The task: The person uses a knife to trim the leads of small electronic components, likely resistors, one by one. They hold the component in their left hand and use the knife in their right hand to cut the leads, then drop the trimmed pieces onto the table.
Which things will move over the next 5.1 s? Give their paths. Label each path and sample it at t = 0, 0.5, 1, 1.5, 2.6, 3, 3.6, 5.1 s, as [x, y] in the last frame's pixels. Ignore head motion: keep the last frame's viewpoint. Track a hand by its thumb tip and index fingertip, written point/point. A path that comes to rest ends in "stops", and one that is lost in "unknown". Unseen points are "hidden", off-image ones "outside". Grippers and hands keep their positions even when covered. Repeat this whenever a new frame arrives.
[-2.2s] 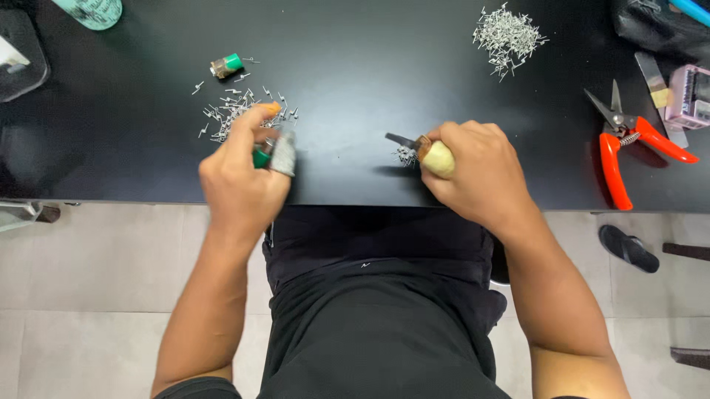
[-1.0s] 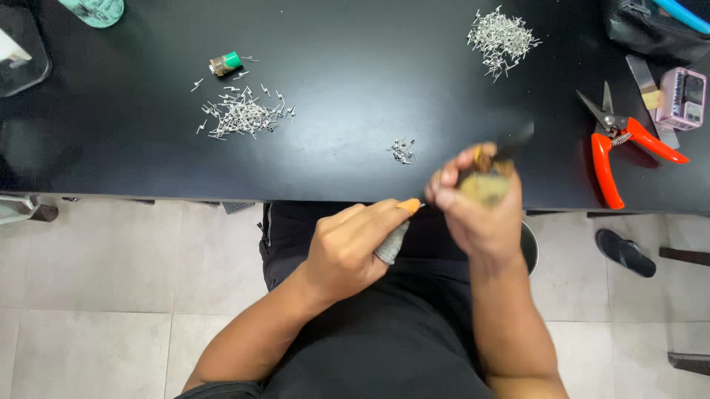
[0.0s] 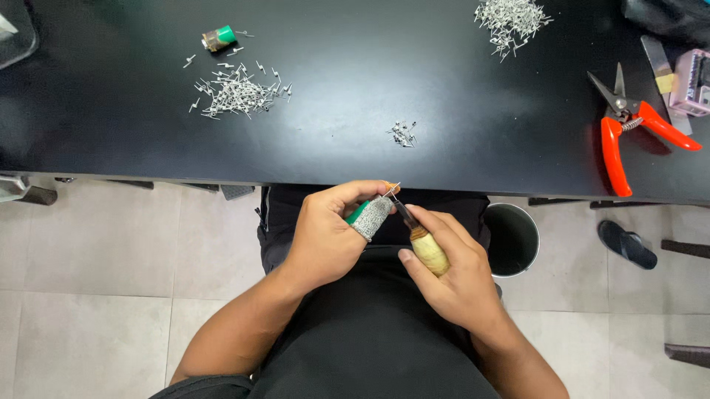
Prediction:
pliers with yellow padded handle: [425, 244] [424, 243] [423, 245] [422, 247] [422, 247] [419, 255] [420, 251] [483, 249]
green-handled pin tool: [357, 214] [355, 215] [353, 215] [350, 216] [356, 238] [358, 245] hidden hidden
left hand: [393, 205]/[398, 189] [380, 198]/[396, 186] [359, 200]/[387, 191] [385, 208]/[395, 197] [358, 211]/[384, 201] [370, 214]/[378, 206] [378, 216]/[374, 210] [355, 266]/[338, 271]
right hand: [402, 251]/[407, 207] [407, 249]/[409, 207] [404, 252]/[406, 210] [405, 251]/[406, 210] [404, 257]/[404, 212] [402, 262]/[397, 222] [418, 246]/[407, 217] [457, 231]/[459, 222]

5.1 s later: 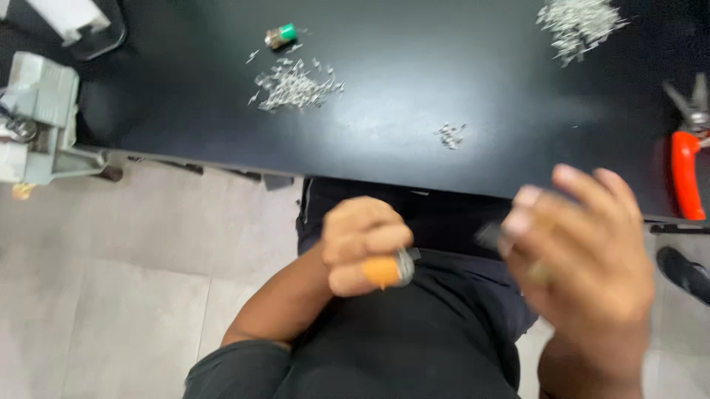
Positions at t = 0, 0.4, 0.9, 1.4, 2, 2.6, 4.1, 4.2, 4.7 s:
pliers with yellow padded handle: [532, 257] [506, 119] [566, 128] [528, 230] [472, 248] [466, 249] [460, 248] stops
green-handled pin tool: hidden [298, 112] [391, 211] [396, 211] [400, 210] [405, 212] [392, 209] stops
left hand: [398, 260]/[379, 264] [315, 96]/[306, 85] [421, 209]/[433, 189] [448, 227]/[480, 224] [435, 207]/[444, 188] [429, 211]/[448, 190] [419, 208]/[436, 195] [400, 194]/[432, 185] [430, 210]/[441, 198]
right hand: [505, 236]/[509, 226] [490, 141]/[488, 106] [501, 140]/[534, 105] [474, 233]/[497, 212] [442, 256]/[458, 210] [447, 252]/[453, 212] [440, 249]/[444, 208] [440, 253]/[445, 211] [442, 254]/[448, 214]

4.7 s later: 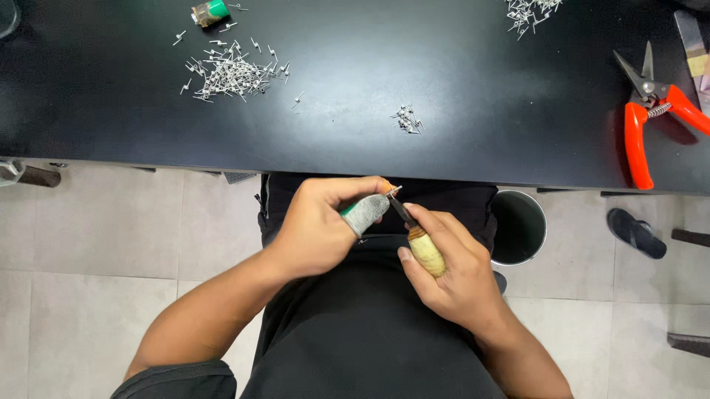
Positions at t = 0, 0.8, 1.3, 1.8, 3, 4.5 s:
pliers with yellow padded handle: [424, 246] [419, 239] [422, 246] [435, 245] [421, 250] [440, 288]
left hand: [389, 204]/[400, 191] [376, 206]/[390, 187] [383, 210]/[394, 193] [381, 206]/[381, 183] [378, 206]/[381, 197] [355, 288]/[354, 290]
right hand: [405, 248]/[409, 207] [402, 248]/[405, 203] [403, 254]/[405, 209] [413, 251]/[415, 206] [416, 246]/[407, 209] [431, 277]/[418, 266]

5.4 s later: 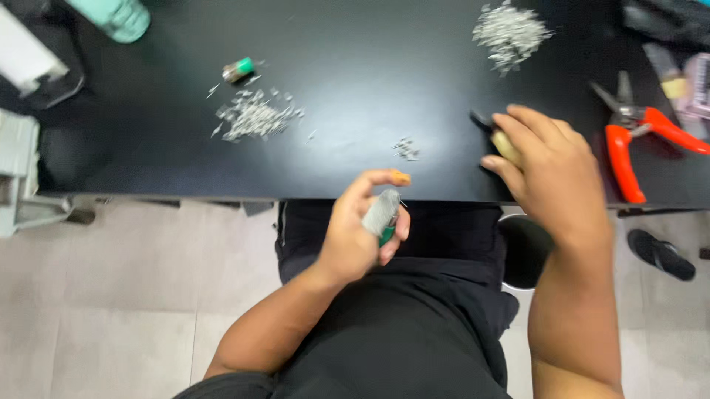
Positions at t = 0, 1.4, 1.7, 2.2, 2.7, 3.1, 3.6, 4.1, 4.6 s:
pliers with yellow padded handle: [505, 144] [529, 131] [529, 131] [529, 131] [529, 131] [529, 131] [505, 132] [429, 136] [447, 110]
green-handled pin tool: [387, 233] [411, 223] [412, 223] [414, 220] [408, 210] [245, 139] [272, 153] [300, 167] [351, 200]
red-handled snips: [631, 124] [434, 231] [433, 232] [431, 232] [591, 164] [647, 114] [628, 121] stops
left hand: [380, 228]/[405, 184] [421, 187]/[409, 189] [425, 188]/[410, 189] [421, 183]/[411, 189] [412, 168]/[407, 176] [279, 123]/[262, 123] [315, 132]/[285, 103] [331, 159]/[327, 142] [380, 194]/[376, 167]
right hand: [486, 161]/[497, 119] [423, 261]/[445, 206] [422, 261]/[447, 207] [424, 262]/[444, 209] [579, 188]/[617, 138] [568, 128]/[574, 87] [460, 152]/[502, 76] [428, 154]/[424, 131] [419, 128]/[422, 104]

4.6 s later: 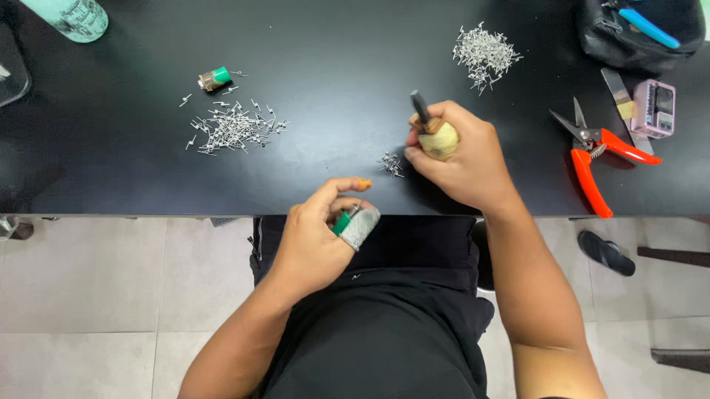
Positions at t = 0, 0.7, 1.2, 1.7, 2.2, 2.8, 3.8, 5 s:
pliers with yellow padded handle: [436, 135] [457, 149] [429, 146] [478, 131] [469, 237] [420, 270] [424, 271] [426, 277]
green-handled pin tool: [343, 223] [336, 220] [351, 226] [376, 239] [365, 240] [354, 242] [369, 234] [357, 243]
left hand: [372, 216]/[368, 190] [365, 216]/[360, 190] [371, 222]/[371, 198] [397, 228]/[410, 216] [403, 244]/[427, 236] [387, 233]/[391, 214] [387, 215]/[385, 212] [395, 239]/[403, 233]
right hand: [407, 150]/[410, 128] [448, 167]/[434, 143] [423, 162]/[420, 140] [438, 137]/[449, 114] [425, 239]/[443, 220] [402, 276]/[402, 234] [407, 277]/[409, 230] [408, 278]/[409, 237]

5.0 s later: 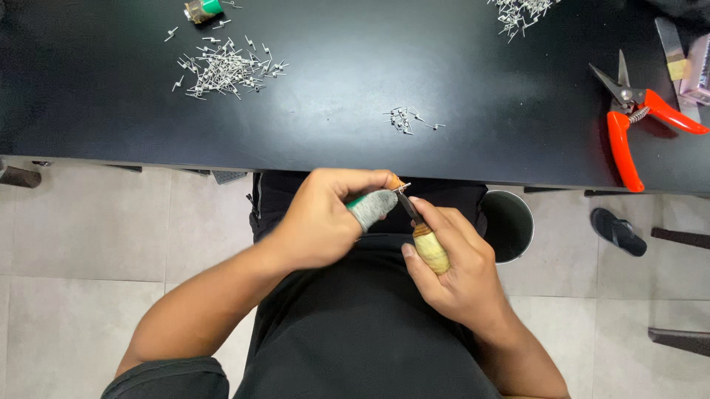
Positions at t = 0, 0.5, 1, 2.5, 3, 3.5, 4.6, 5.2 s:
pliers with yellow padded handle: [428, 244] [426, 243] [431, 243] [467, 246] [450, 275] [531, 143] [477, 215] [426, 238]
green-handled pin tool: [355, 204] [358, 203] [353, 208] hidden hidden [248, 137] [393, 235] [353, 205]
left hand: [397, 201]/[406, 196] [382, 204]/[403, 198] [376, 199]/[382, 179] [373, 269]/[372, 259] [370, 284]/[368, 285] [266, 108]/[261, 87] [406, 232]/[431, 218] [389, 200]/[391, 179]
right hand: [408, 245]/[413, 201] [406, 248]/[409, 200] [411, 249]/[411, 201] [437, 249]/[426, 238] [422, 262]/[405, 263] [476, 157]/[533, 78] [424, 222]/[447, 198] [400, 245]/[409, 200]

